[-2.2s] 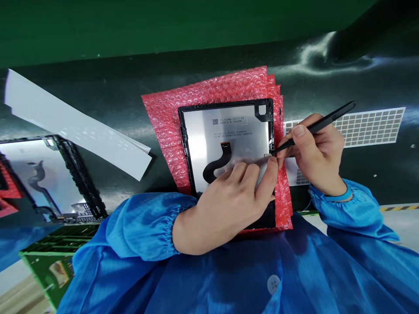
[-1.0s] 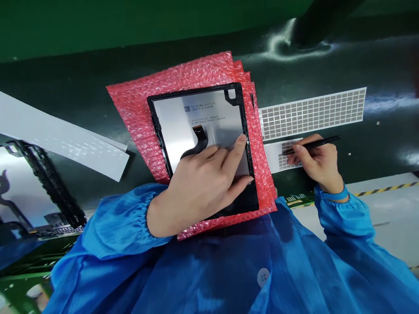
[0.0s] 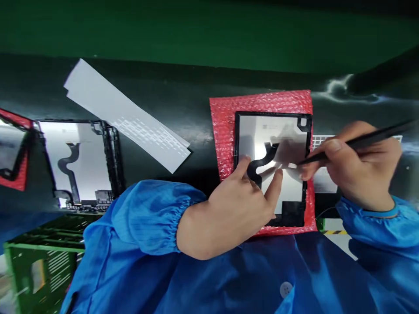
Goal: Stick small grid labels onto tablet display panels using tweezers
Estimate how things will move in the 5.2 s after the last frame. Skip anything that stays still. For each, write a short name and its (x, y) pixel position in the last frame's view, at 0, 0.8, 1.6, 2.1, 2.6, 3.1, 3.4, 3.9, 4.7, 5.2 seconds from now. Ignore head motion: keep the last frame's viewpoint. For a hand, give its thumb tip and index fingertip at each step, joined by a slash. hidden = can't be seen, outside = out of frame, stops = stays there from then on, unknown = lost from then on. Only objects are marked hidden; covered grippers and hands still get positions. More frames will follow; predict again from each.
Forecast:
black tweezers: (357, 143) (274, 128) (307, 126) (390, 133) (350, 140) (340, 153) (339, 152) (341, 150) (345, 124) (340, 126)
tablet display panel: (272, 166) (272, 166) (272, 166) (261, 151) hidden hidden hidden hidden (231, 37) (231, 37)
red bubble wrap sleeve: (263, 160) (263, 160) (263, 160) (251, 141) (237, 97) (221, 45) stops
left hand: (266, 202)/(277, 171) (250, 192)/(271, 169) (266, 208)/(254, 189) (226, 144)/(218, 138) unknown
right hand: (325, 146)/(327, 152) (246, 136)/(254, 142) (277, 123)/(284, 135) (375, 125)/(368, 137) (328, 142)/(332, 142) (318, 153)/(320, 155) (318, 153)/(318, 155) (320, 150)/(321, 154) (329, 127)/(324, 136) (322, 127)/(319, 136)

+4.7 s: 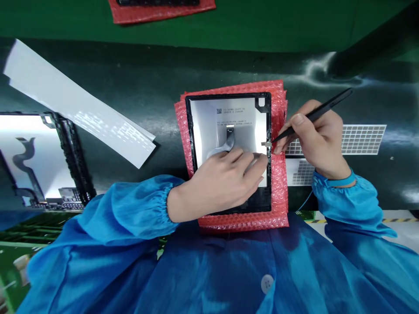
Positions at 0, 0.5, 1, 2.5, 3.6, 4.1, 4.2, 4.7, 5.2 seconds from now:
black tweezers: (312, 114) (307, 116) (306, 115) (328, 169) (214, 117) (218, 117) stops
left hand: (258, 176)/(260, 160) (261, 174)/(265, 154) (261, 172)/(267, 149) (260, 169)/(263, 142) (227, 190)/(239, 163) (216, 182)/(238, 164) (215, 183)/(238, 164) (219, 185)/(238, 164) (216, 180)/(237, 166)
right hand: (294, 118)/(293, 127) (287, 117)/(288, 128) (286, 117)/(287, 129) (308, 169)/(310, 172) (189, 127)/(203, 132) (191, 127)/(205, 132) stops

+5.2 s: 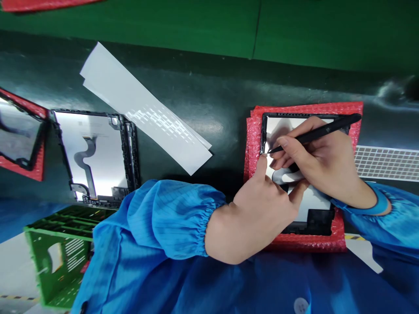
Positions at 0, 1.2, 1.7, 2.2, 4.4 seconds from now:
black tweezers: (314, 134) outside outside hidden outside
tablet display panel: (300, 173) (300, 124) (312, 75) hidden hidden
red bubble wrap sleeve: (300, 174) (294, 139) (299, 97) hidden hidden
tablet display panel: hidden outside outside outside (282, 166)
red bubble wrap sleeve: hidden hidden outside outside (287, 180)
red bubble wrap sleeve: hidden hidden outside outside (416, 169)
left hand: (280, 193)/(297, 180) (288, 96)/(269, 65) unknown
right hand: (278, 142)/(286, 146) outside outside unknown

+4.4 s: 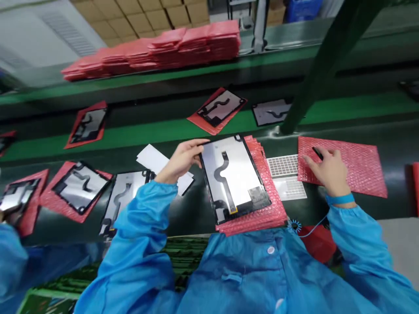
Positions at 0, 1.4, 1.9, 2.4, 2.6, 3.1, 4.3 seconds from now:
black tweezers: (318, 154) (252, 212) (257, 201) (263, 194) (283, 186) (311, 150) (298, 142)
red bubble wrap sleeve: (342, 166) (237, 190) (236, 192) (239, 181) (242, 189) stops
tablet display panel: (274, 112) (274, 112) (259, 125) (241, 142) (232, 150) hidden (239, 172)
left hand: (201, 145)/(203, 139) (208, 114)/(213, 124) unknown
right hand: (302, 156)/(312, 151) (250, 205)/(241, 204) (247, 206)/(244, 190) (254, 196)/(256, 184) (269, 186)/(267, 181) (309, 144)/(300, 156) (290, 141)/(291, 150)

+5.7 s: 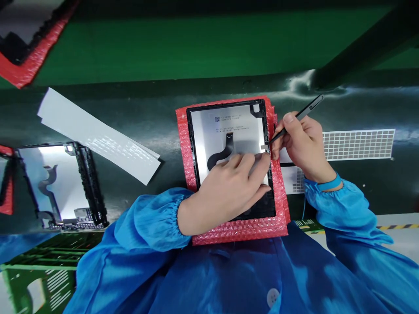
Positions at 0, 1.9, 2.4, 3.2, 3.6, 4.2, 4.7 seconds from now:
black tweezers: (296, 120) (350, 136) (335, 133) (328, 178) (328, 180) (352, 176) (215, 131)
red bubble wrap sleeve: (232, 171) (232, 171) (226, 171) (215, 144) (218, 143) (231, 159) (233, 174)
tablet display panel: (232, 160) (230, 163) (229, 167) (226, 152) (226, 151) (228, 167) (209, 172)
left hand: (266, 186)/(265, 157) (288, 96)/(258, 93) (271, 116)/(247, 123) (288, 235)/(283, 195) (281, 228)/(282, 195) (300, 266)/(293, 231) (237, 211)/(231, 168)
right hand: (286, 113)/(278, 132) (337, 133)/(325, 132) (323, 131)/(311, 129) (309, 182)/(308, 180) (308, 182)/(307, 181) (329, 173)/(331, 181) (194, 139)/(206, 142)

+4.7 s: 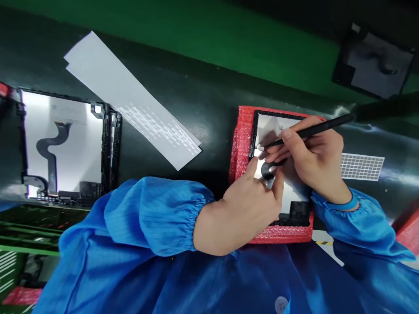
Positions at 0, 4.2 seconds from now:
black tweezers: (309, 132) (358, 157)
right hand: (281, 133)/(284, 139) (346, 156)/(336, 154)

